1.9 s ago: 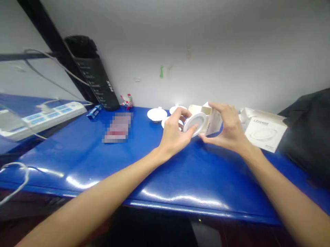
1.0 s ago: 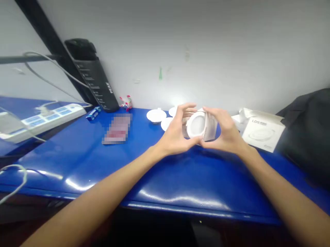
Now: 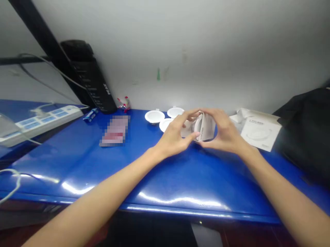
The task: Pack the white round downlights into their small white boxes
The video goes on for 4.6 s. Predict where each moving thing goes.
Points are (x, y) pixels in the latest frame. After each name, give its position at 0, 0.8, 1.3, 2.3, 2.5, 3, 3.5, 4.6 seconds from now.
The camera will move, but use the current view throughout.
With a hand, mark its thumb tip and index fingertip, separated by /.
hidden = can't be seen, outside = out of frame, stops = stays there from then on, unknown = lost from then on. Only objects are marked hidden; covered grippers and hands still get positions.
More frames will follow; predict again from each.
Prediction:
small white box: (206, 127) (203, 119) (204, 121) (203, 124) (203, 124) (205, 121) (206, 121) (194, 114)
white round downlight: (165, 125) (165, 125) (165, 125) (165, 125) (165, 125) (165, 125) (165, 125) (173, 125)
left hand: (200, 135)/(201, 110) (189, 121)/(191, 106) (193, 124)/(193, 112) (194, 129)/(198, 116) (197, 129)/(200, 116) (199, 130)/(203, 116) (197, 129)/(201, 114) (181, 126)/(184, 118)
right hand: (200, 138)/(199, 111) (196, 138)/(208, 102) (198, 133)/(209, 102) (196, 134)/(200, 108) (197, 134)/(200, 108) (199, 132)/(204, 105) (199, 137)/(210, 106) (197, 133)/(200, 127)

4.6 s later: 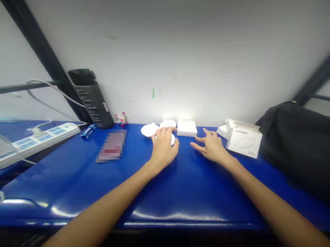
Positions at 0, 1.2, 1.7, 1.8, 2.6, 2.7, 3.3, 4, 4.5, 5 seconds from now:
white round downlight: (167, 139) (179, 136) (181, 129) (181, 130) (181, 134) (179, 134) (184, 133) (190, 136) (189, 136) hidden
small white box: (245, 141) (194, 130) (191, 134) (190, 133) (192, 131) (191, 131) (190, 136) (193, 136) (191, 133) (190, 134)
left hand: (175, 139)/(178, 131) (184, 134)/(172, 125) (181, 136)/(174, 126) (180, 135)/(173, 126) (179, 131)/(176, 126) (179, 131)/(175, 126) (185, 137)/(182, 121) (186, 141)/(190, 126) (179, 143)/(187, 135) (185, 139)/(183, 124)
right hand: (190, 144)/(193, 139) (182, 144)/(188, 128) (184, 145)/(190, 122) (184, 145)/(188, 126) (186, 144)/(191, 129) (187, 144)/(189, 129) (186, 146)/(189, 120) (186, 143)/(194, 120) (184, 141)/(195, 123) (186, 142)/(191, 126)

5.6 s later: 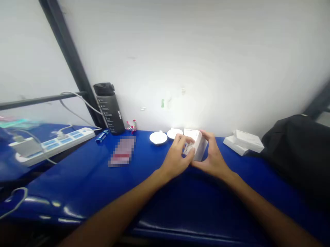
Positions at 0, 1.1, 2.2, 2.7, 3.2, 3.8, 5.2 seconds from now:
small white box: (197, 146) (198, 146) (197, 132) (191, 130) stops
small white box: (249, 141) (249, 141) (249, 141) (247, 138) (228, 127) (200, 139) (202, 141)
left hand: (192, 149)/(194, 144) (192, 147)/(196, 142) (187, 148)/(188, 145) (184, 144)/(185, 140) (180, 136)/(182, 132) (189, 141)/(189, 134) (194, 150)/(193, 142)
right hand: (192, 157)/(200, 132) (191, 157)/(200, 131) (196, 148)/(196, 144) (232, 135)/(245, 131) (216, 139)/(237, 120) (196, 158)/(209, 124) (196, 159)/(210, 126)

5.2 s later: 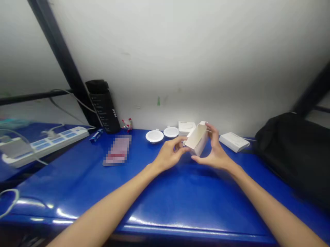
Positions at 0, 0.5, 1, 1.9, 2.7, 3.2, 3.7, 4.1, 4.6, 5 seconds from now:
white round downlight: (154, 136) (154, 136) (154, 136) (154, 136) (166, 128) (191, 144) (194, 150) (195, 150) stops
small white box: (197, 139) (198, 142) (197, 142) (199, 146) (197, 146) (199, 150) (197, 150) (196, 150) (194, 148) (193, 148)
left hand: (190, 148)/(189, 140) (192, 157)/(193, 146) (191, 157)/(192, 147) (172, 142)/(178, 133) (166, 128)/(159, 118) (192, 145)/(189, 136) (196, 151)/(199, 140) (196, 152)/(200, 140) (185, 146)/(192, 144) (184, 146)/(191, 146)
right hand: (192, 157)/(205, 124) (191, 157)/(199, 128) (191, 156)/(200, 127) (191, 157)/(201, 124) (190, 157)/(202, 123) (190, 158)/(201, 124) (189, 159)/(201, 127) (189, 159)/(195, 133) (192, 159)/(198, 133) (191, 158)/(195, 136)

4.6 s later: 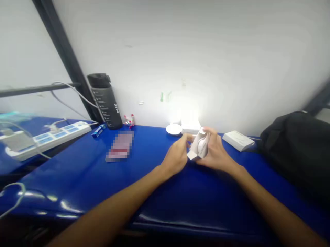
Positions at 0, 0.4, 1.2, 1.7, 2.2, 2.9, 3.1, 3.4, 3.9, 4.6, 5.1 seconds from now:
small white box: (200, 145) (198, 145) (201, 143) (199, 142) (200, 144) (201, 144) (201, 143) (201, 143) (200, 141) (195, 129) (198, 129)
left hand: (189, 143)/(196, 142) (188, 143)/(195, 143) (198, 149)/(197, 142) (197, 150)/(191, 133) (196, 151)/(199, 141) (198, 153)/(205, 145) (199, 155)/(205, 147) (199, 155)/(206, 150) (201, 156)/(200, 138) (185, 133)/(178, 125) (189, 137)/(183, 130)
right hand: (196, 157)/(202, 131) (194, 155)/(200, 133) (196, 153)/(201, 136) (196, 154)/(201, 131) (196, 154)/(200, 133) (196, 154)/(199, 129) (197, 154)/(200, 132) (197, 155)/(201, 134) (195, 153)/(205, 127) (197, 140)/(212, 136) (202, 139)/(212, 140)

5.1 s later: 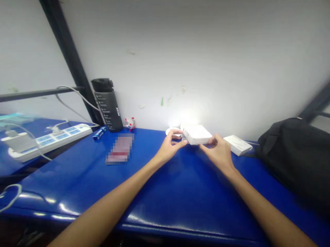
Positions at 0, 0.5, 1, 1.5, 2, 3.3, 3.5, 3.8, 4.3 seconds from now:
small white box: (196, 134) (196, 136) (195, 141) (196, 144) (202, 129) (196, 126) stops
left hand: (188, 142)/(182, 135) (187, 143)/(181, 128) (186, 142)/(185, 134) (193, 149)/(192, 132) (183, 135)/(170, 123) (186, 144)/(182, 131) (186, 145)/(181, 135) (188, 146)/(181, 132) (179, 150)/(181, 142)
right hand: (201, 144)/(211, 145) (191, 149)/(206, 138) (195, 158)/(202, 136) (196, 160)/(200, 135) (195, 143)/(210, 136) (198, 145)/(205, 133) (201, 145)/(207, 139) (198, 145)/(205, 140) (198, 150)/(200, 144)

